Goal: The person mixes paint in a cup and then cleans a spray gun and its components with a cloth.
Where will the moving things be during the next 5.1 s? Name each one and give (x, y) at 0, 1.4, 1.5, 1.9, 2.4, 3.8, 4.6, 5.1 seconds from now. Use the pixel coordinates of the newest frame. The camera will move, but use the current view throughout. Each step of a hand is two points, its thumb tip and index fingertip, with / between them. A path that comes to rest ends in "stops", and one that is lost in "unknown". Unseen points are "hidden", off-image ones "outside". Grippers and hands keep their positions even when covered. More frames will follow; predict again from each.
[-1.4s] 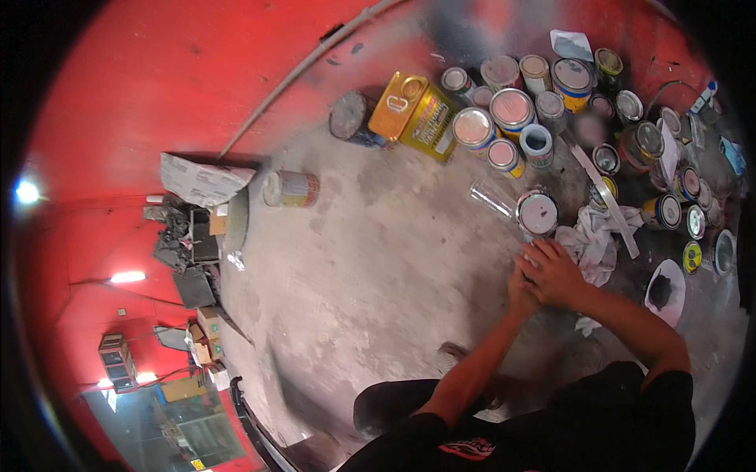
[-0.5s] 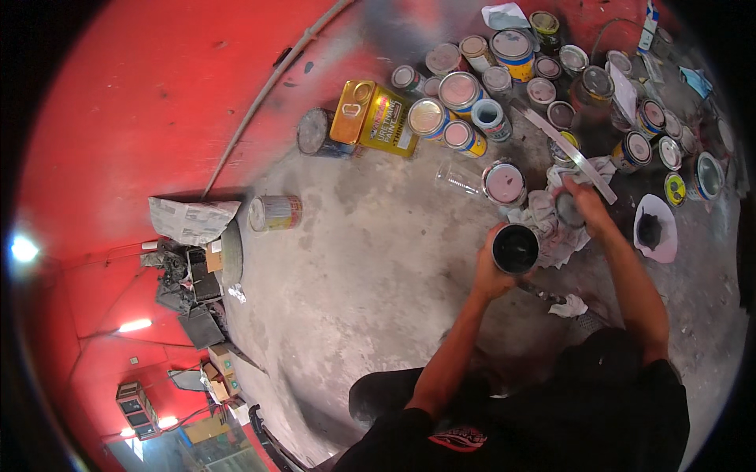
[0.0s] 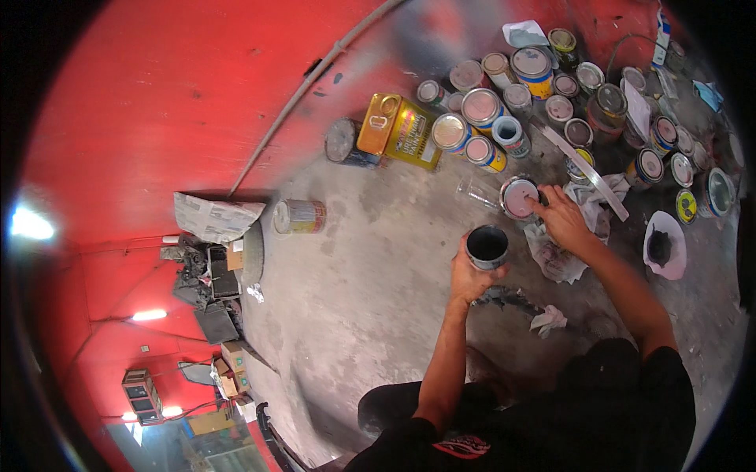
spray gun with metal paint cup: (487, 260) (500, 239) (498, 236) (496, 229) (497, 228) (492, 223) (483, 262) (487, 273)
pink-dusted paint can lid: (521, 198) (557, 178) (558, 173) (573, 170) (572, 186) (572, 187) (524, 188) (516, 203)
long dark air hose: hidden (556, 351) (554, 353) (542, 353) (538, 354) (534, 357) (578, 325) (581, 330)
left hand: (509, 265)/(483, 234) (511, 242)/(485, 213) (512, 239)/(490, 211) (508, 236)/(493, 202) (507, 232)/(490, 197) (502, 226)/(487, 188) (497, 282)/(481, 230) (505, 291)/(485, 244)
right hand: (548, 217)/(536, 204) (571, 188)/(569, 180) (571, 188)/(570, 179) (580, 184)/(580, 178) (582, 204)/(581, 194) (581, 204)/(579, 195) (541, 211)/(536, 205) (530, 225)/(528, 222)

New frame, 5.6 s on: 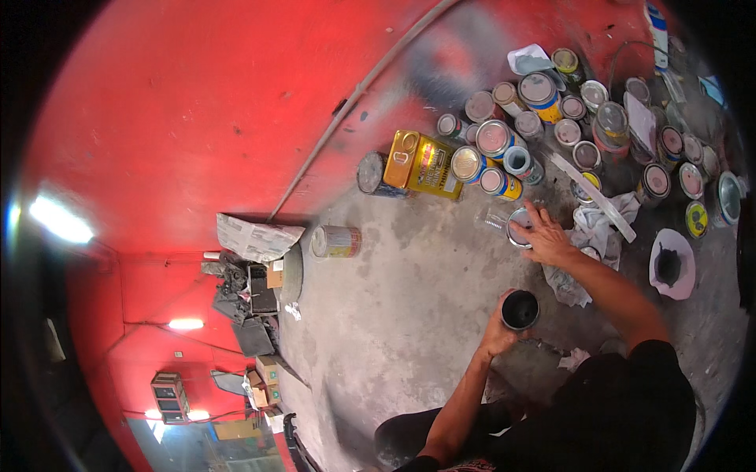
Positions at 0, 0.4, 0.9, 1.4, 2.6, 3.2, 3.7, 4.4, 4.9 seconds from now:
spray gun with metal paint cup: (519, 315) (525, 318) (531, 303) (522, 257) (518, 266) (488, 228) (487, 210) (512, 202) (492, 227)
pink-dusted paint can lid: (522, 228) (533, 202) stops
small metal can of dark paint: (522, 230) (534, 205) stops
long dark air hose: hidden hidden hidden hidden hidden (576, 360) (554, 360) (583, 346) (581, 370)
left hand: (530, 335)/(518, 288) (537, 336)/(522, 293) (545, 322)/(530, 275) (532, 280)/(526, 231) (535, 290)/(526, 238) (437, 247)/(402, 228) (533, 294)/(542, 272) (473, 262)/(475, 257) (407, 148)/(386, 139)
right hand: (531, 252)/(518, 223) (533, 225)/(529, 191) (529, 225)/(529, 194) (560, 296)/(559, 279) (551, 330)/(550, 283) (481, 271)/(496, 266) (476, 247)/(495, 231) (499, 248)/(514, 241) (496, 263)/(508, 245)

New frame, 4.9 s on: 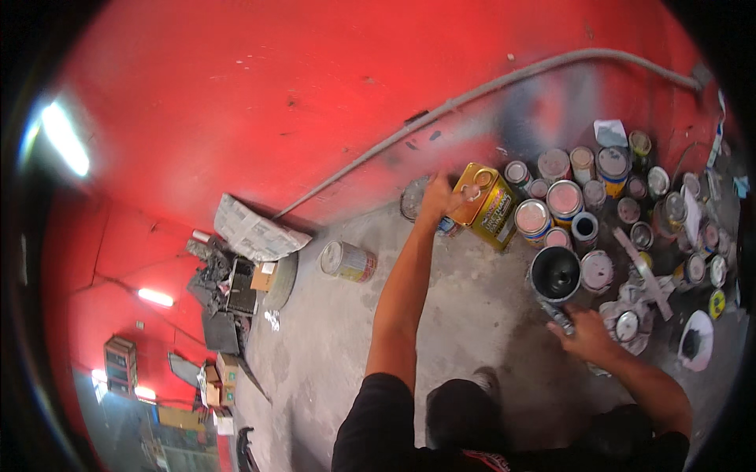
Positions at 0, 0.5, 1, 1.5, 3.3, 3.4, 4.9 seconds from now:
spray gun with metal paint cup: (554, 291) (513, 306) (501, 317) (501, 347) (709, 391) (706, 402) hidden
gold rectangular thinner tin: (486, 205) (481, 211) (478, 245) (484, 262) (474, 223) (491, 231) (491, 231)
long dark air hose: (615, 432) (606, 452) (598, 469) outside hidden hidden hidden
left hand: (474, 190)/(449, 174) (503, 200)/(483, 163) (510, 247)/(487, 205) (511, 285)/(485, 250) (486, 187)/(462, 155) (510, 194)/(491, 163) unknown
right hand: (553, 328)/(563, 312) (504, 337)/(515, 333) (485, 347)/(497, 345) (483, 369)/(497, 370) (683, 406)/(673, 415) (680, 411)/(671, 420) (684, 435)/(684, 432)

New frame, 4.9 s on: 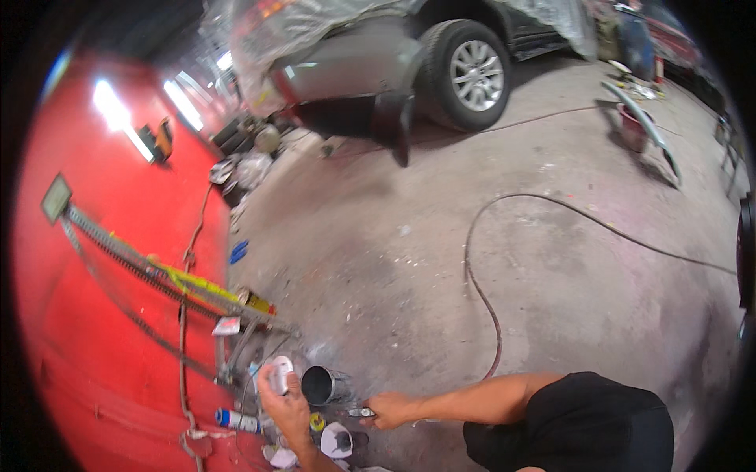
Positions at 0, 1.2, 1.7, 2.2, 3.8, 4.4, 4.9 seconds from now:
spray gun with metal paint cup: (338, 395) (385, 334) (391, 338) (383, 358) (391, 360) (379, 361) (358, 372)
round white spray cup lid: (280, 375) (373, 301) (357, 330) (338, 344) (355, 339) (350, 344) (327, 357)
long dark air hose: (508, 197) (445, 271) (446, 264) (454, 255) (461, 268) (508, 233) (522, 221)
left hand: (284, 374)/(267, 371) (407, 316)/(365, 296) (392, 328)/(353, 314) (376, 341)/(337, 332) (390, 341)/(349, 325) (381, 349)/(346, 336) (366, 355)/(328, 341)
right hand: (361, 424)/(369, 415) (398, 368)/(401, 354) (409, 370)/(412, 356) (405, 389)/(405, 379) (398, 390)/(410, 389) (383, 393)/(400, 388) (369, 401)/(392, 393)

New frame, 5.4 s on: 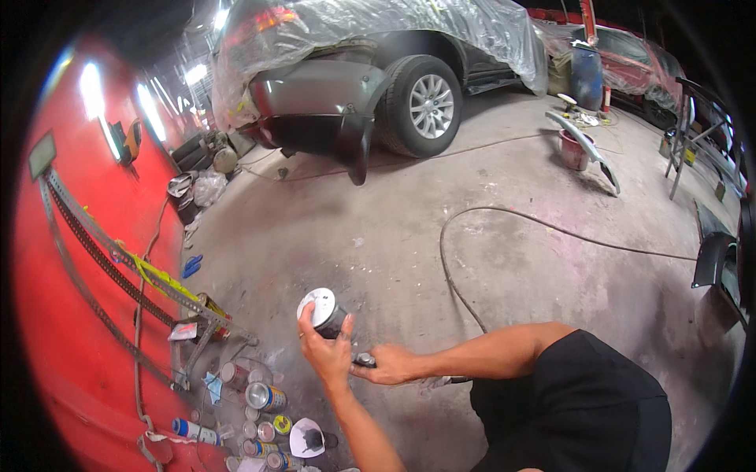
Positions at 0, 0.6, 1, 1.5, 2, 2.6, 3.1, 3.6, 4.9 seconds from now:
spray gun with metal paint cup: (343, 336) (354, 325) (361, 318) (356, 319) (358, 328) (353, 320) (351, 321) (359, 326) (351, 299)
round white spray cup lid: (315, 307) (326, 297) (334, 288) (326, 292) (331, 302) (325, 294) (321, 296) (329, 298) (344, 256)
long dark air hose: (475, 209) (401, 257) (402, 257) (400, 254) (417, 241) (419, 232) (416, 234) (413, 248) (404, 255)
left hand: (349, 313)/(313, 298) (359, 311)/(318, 296) (366, 307)/(326, 291) (359, 305)/(321, 291) (358, 309)/(322, 295) (357, 310)/(320, 297) (355, 306)/(317, 293) (357, 307)/(318, 294) (404, 344)/(412, 339)
right hand: (349, 366)/(366, 363) (365, 356)/(378, 357) (372, 353)/(387, 359) (371, 349)/(386, 352) (370, 356)/(380, 355) (368, 359)/(377, 355) (367, 352)/(376, 349) (370, 351)/(380, 351) (346, 323)/(370, 334)

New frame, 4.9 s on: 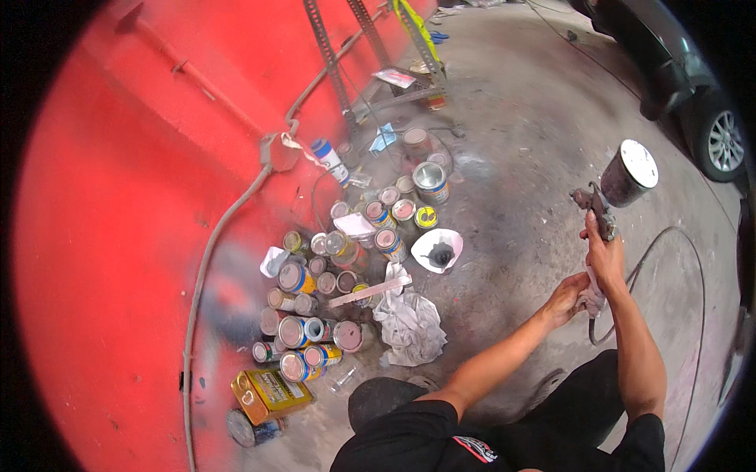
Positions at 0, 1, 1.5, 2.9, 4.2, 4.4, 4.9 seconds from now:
spray gun with metal paint cup: (610, 198) (603, 200) (607, 206) (583, 226) (497, 297) (477, 310) (480, 301)
round white spray cup lid: (639, 164) (629, 161) (630, 166) (545, 182) (451, 181) hidden hidden
large crumpled white cloth: (410, 326) (410, 326) (410, 326) (410, 326) (410, 326) (410, 327) (394, 336)
long dark air hose: (676, 228) (680, 230) (690, 238) (662, 228) (613, 279) (611, 279) (603, 284)
left hand: (588, 273)/(595, 277) (587, 281)/(599, 276) (583, 282)/(591, 280) (508, 157)/(555, 158) (476, 198)/(453, 193) (413, 327)/(407, 319) (358, 384)/(355, 367)
right hand: (590, 211)/(588, 239) (585, 216)/(587, 243) (584, 220)/(584, 243) (566, 258)/(573, 254) (508, 328)/(516, 332) (487, 339)/(493, 334) (485, 329)/(492, 329)

